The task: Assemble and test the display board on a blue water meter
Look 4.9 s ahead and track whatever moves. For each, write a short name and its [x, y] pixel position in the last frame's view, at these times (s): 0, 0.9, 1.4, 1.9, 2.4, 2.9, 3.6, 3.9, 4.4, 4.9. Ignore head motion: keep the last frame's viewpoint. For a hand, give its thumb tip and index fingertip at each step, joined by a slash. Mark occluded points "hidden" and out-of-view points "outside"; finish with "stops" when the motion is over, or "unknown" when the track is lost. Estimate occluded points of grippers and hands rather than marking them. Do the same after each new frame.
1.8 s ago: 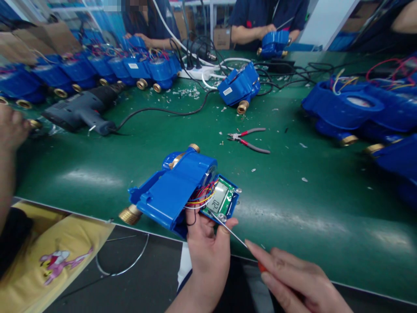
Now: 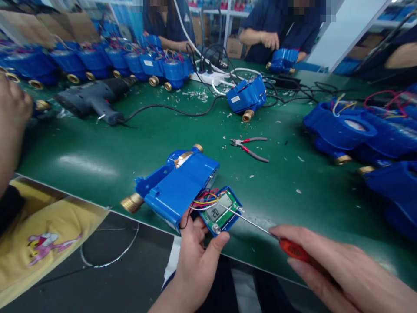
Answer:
blue water meter body: [176, 184] [176, 184] [178, 189] [173, 181] [201, 170] [206, 169] stops
green LCD display board in blue holder: [220, 211] [219, 212] [198, 254] [162, 251] [174, 223] [173, 222] [177, 220] [175, 220] [173, 219] [171, 218]
orange-handled screwdriver: [279, 241] [278, 249] [243, 208] [189, 179] [214, 168] [217, 225] [227, 213] [225, 208] [223, 200] [220, 189]
left hand: [221, 227]/[191, 196] [228, 229]/[200, 200] [191, 264]/[181, 221] [155, 244]/[167, 216] [170, 223]/[171, 195] [174, 222]/[180, 191] [170, 219]/[177, 194] [169, 217]/[178, 193] [165, 212]/[179, 194] [165, 212]/[181, 198]
right hand: [301, 261]/[276, 241] [310, 267]/[263, 243] [231, 225]/[245, 234] [181, 204]/[182, 169] [202, 191]/[217, 166] [243, 236]/[222, 233] [259, 225]/[220, 212] [259, 226]/[217, 207] [256, 213]/[214, 198] [249, 189]/[212, 193]

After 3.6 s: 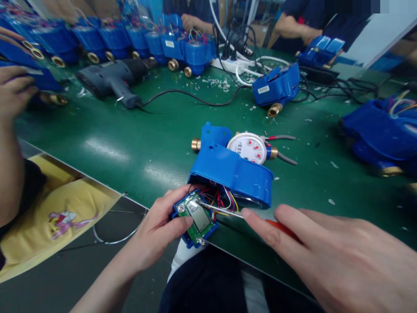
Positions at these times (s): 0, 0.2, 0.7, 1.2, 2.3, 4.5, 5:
orange-handled screwdriver: [259, 220] [258, 214] [256, 204] [255, 191] [260, 190] [255, 195] [256, 197]
left hand: [190, 215]/[197, 188] [189, 213]/[199, 188] [185, 207]/[201, 189] [186, 207]/[204, 194] [186, 207]/[202, 195] [188, 208]/[204, 197] [189, 208]/[205, 196]
right hand: [303, 240]/[251, 217] [302, 242]/[249, 211] [300, 225]/[247, 200] [296, 197]/[245, 195] [304, 190]/[244, 186] [291, 205]/[248, 202] [287, 212]/[245, 202]

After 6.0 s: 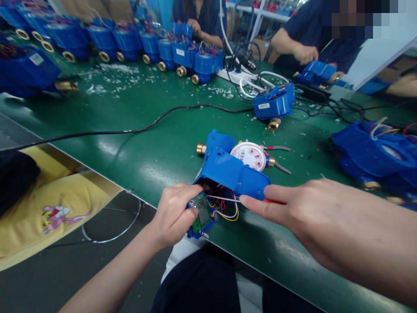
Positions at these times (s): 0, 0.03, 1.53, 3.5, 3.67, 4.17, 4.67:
green LCD display board in blue holder: [201, 213] [201, 213] [201, 213] [199, 213] [200, 213] [243, 218] [282, 222]
orange-handled screwdriver: [255, 203] [255, 203] [253, 210] [264, 195] [284, 183] [318, 164] [350, 190]
right hand: [286, 217]/[245, 206] [285, 219]/[244, 208] [272, 228]/[241, 214] [291, 204]/[250, 195] unknown

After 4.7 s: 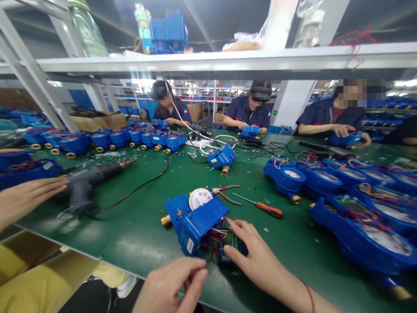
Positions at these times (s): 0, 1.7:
dark grey heat gun: [88, 184] [74, 184]
left hand: [201, 261]/[206, 250] [90, 185]/[91, 188]
right hand: [228, 242]/[225, 219] [199, 192]/[192, 194]

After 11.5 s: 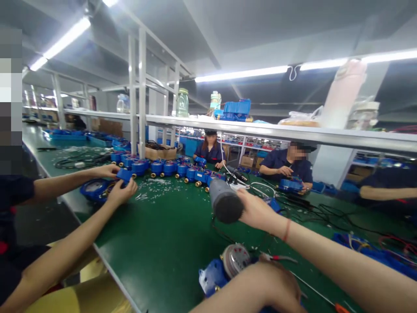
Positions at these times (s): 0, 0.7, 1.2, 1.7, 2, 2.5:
dark grey heat gun: hidden [183, 228] [203, 236] stops
left hand: [269, 279]/[263, 267] [271, 253]/[257, 258] [297, 312]/[297, 308] outside outside outside/[272, 303]

